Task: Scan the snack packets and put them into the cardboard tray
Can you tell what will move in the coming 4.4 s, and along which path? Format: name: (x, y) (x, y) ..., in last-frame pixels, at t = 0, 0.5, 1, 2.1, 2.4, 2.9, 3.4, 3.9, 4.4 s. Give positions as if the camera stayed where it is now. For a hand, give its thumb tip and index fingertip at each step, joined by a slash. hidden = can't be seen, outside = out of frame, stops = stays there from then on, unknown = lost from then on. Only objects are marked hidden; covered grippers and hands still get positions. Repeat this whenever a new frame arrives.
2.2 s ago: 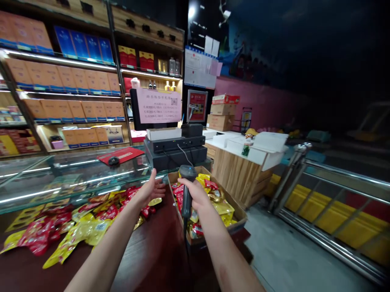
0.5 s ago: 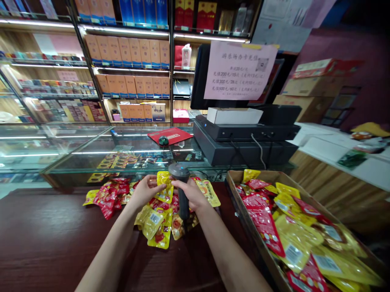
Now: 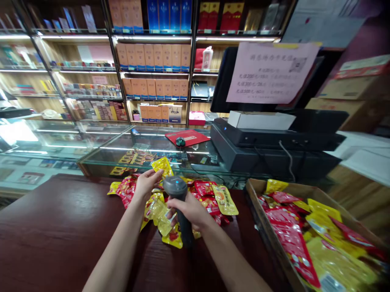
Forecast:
black barcode scanner: (180, 204) (175, 208) (177, 209) (213, 195) (314, 214) (379, 236) (211, 197) (184, 196) hidden
small yellow snack packet: (163, 170) (165, 172) (164, 173) (201, 188) (313, 206) hidden hidden hidden hidden
small red snack packet: hidden hidden hidden hidden hidden hidden hidden (167, 184) (176, 193)
left hand: (164, 171)/(162, 173) (165, 173)/(163, 176) (165, 174)/(164, 175) (181, 170)/(196, 177) (247, 164)/(267, 178) (279, 170)/(278, 183) (182, 181)/(182, 178) (158, 180)/(158, 175) (173, 199)/(172, 194)
right hand: (168, 202)/(169, 199) (162, 208)/(164, 204) (164, 208)/(165, 204) (203, 187)/(203, 184) (299, 199)/(288, 194) (356, 210)/(343, 206) (198, 192)/(197, 187) (175, 193)/(174, 190) unknown

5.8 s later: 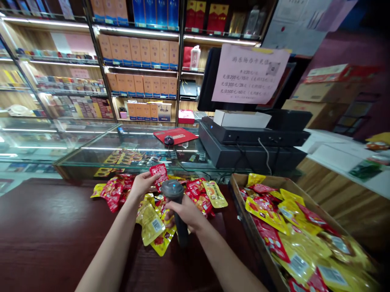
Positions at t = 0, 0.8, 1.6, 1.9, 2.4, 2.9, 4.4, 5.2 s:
black barcode scanner: (177, 206) (173, 210) (199, 196) (279, 205) (383, 231) (222, 214) (209, 192) (207, 188)
small red snack packet: (159, 176) (159, 175) (188, 187) (293, 198) hidden hidden hidden hidden
left hand: (162, 174)/(161, 174) (161, 174)/(160, 175) (173, 173)/(181, 177) (225, 158)/(238, 166) (273, 159)/(257, 165) (174, 174)/(181, 179) (182, 182)/(181, 180) (186, 186)/(186, 181)
right hand: (166, 205)/(167, 202) (163, 214)/(163, 211) (189, 188)/(189, 185) (266, 191)/(260, 186) (363, 203)/(350, 197) (211, 197)/(211, 194) (200, 183)/(199, 181) (201, 181)/(196, 175)

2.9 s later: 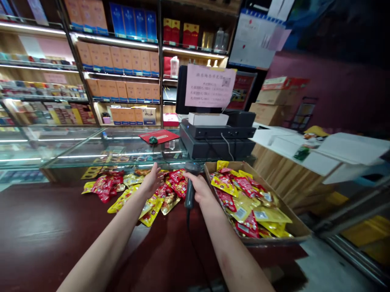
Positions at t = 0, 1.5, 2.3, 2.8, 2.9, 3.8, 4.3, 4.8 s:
black barcode scanner: (191, 185) (185, 175) (182, 170) (180, 171) (178, 173) (157, 190) (167, 181) (179, 179)
small red snack packet: hidden (166, 173) (167, 172) (163, 170) (160, 171) (149, 169) (152, 171) (168, 172)
left hand: (157, 163)/(164, 168) (164, 170)/(164, 170) (167, 172)/(167, 169) (163, 169)/(164, 171) (160, 168)/(161, 171) (150, 168)/(149, 171) (153, 169)/(153, 172) (164, 165)/(165, 170)
right hand: (182, 174)/(184, 173) (178, 169)/(177, 168) (176, 166)/(174, 162) (172, 169)/(172, 169) (170, 170)/(170, 169) (147, 190)/(150, 191) (158, 178)/(159, 177) (172, 171)/(172, 171)

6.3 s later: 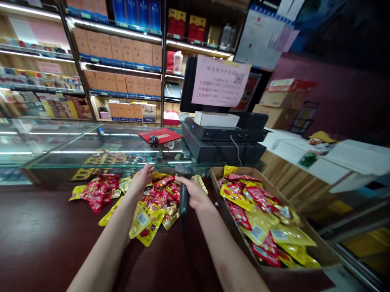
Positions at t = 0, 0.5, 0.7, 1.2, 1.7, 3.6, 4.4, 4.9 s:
black barcode scanner: (184, 191) (175, 187) (174, 184) (180, 179) (181, 178) (184, 187) (273, 191) (207, 190)
small red snack packet: hidden (167, 183) (166, 183) (161, 174) (161, 174) (165, 180) hidden hidden
left hand: (149, 163)/(154, 166) (166, 182)/(168, 177) (166, 186)/(166, 180) (164, 177)/(163, 173) (162, 176)/(161, 174) (152, 164)/(168, 175) (227, 153)/(221, 166) (160, 157)/(167, 168)
right hand: (175, 178)/(177, 178) (169, 173)/(171, 174) (170, 173)/(170, 173) (173, 173)/(172, 169) (172, 174)/(171, 173) (177, 175)/(176, 176) (264, 175)/(263, 179) (199, 176)/(200, 178)

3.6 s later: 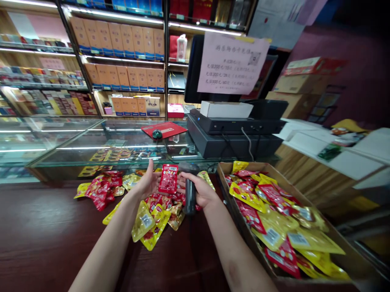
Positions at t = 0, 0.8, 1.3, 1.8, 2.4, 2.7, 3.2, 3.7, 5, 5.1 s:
black barcode scanner: (190, 186) (296, 193) (215, 190) (178, 182) (176, 183) (185, 190) (180, 202) (173, 208) (200, 193) (203, 192)
small yellow snack packet: hidden hidden (195, 183) (195, 183) (165, 177) (171, 181) (162, 174) (163, 171) (189, 181) (193, 182)
left hand: (154, 161)/(172, 173) (238, 148)/(231, 162) (162, 154)/(171, 165) (158, 168)/(158, 165) (171, 183)/(171, 182) (169, 177)/(169, 178) (164, 176)/(161, 175) (167, 175)/(165, 173) (173, 172)/(182, 182) (176, 164)/(190, 179)
right hand: (181, 174)/(180, 174) (285, 175)/(284, 179) (206, 175)/(207, 177) (170, 170)/(171, 172) (169, 174)/(169, 175) (178, 183)/(176, 179) (171, 199)/(170, 200) (163, 206)/(166, 208) unknown

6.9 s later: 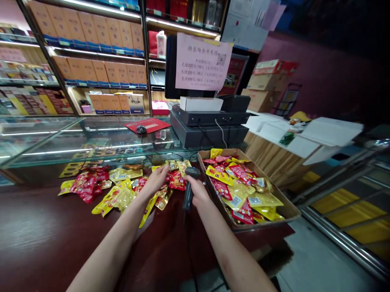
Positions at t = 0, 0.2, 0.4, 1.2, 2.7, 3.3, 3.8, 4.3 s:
black barcode scanner: (190, 187) (189, 185) (186, 183) (190, 195) (201, 192) (273, 176) (211, 187) (193, 189)
small red snack packet: (173, 178) (176, 181) (168, 181) (174, 177) (184, 183) hidden hidden hidden
left hand: (171, 166)/(173, 170) (177, 168)/(178, 176) (175, 173)/(176, 175) (180, 176)/(177, 170) (185, 173)/(189, 176) (224, 142)/(226, 151) (171, 167)/(175, 172) (180, 184)/(179, 186)
right hand: (183, 177)/(185, 178) (183, 176)/(184, 176) (180, 176)/(181, 174) (180, 186)/(183, 194) (192, 184)/(193, 182) (264, 164)/(262, 163) (204, 180)/(204, 177) (185, 185)/(185, 185)

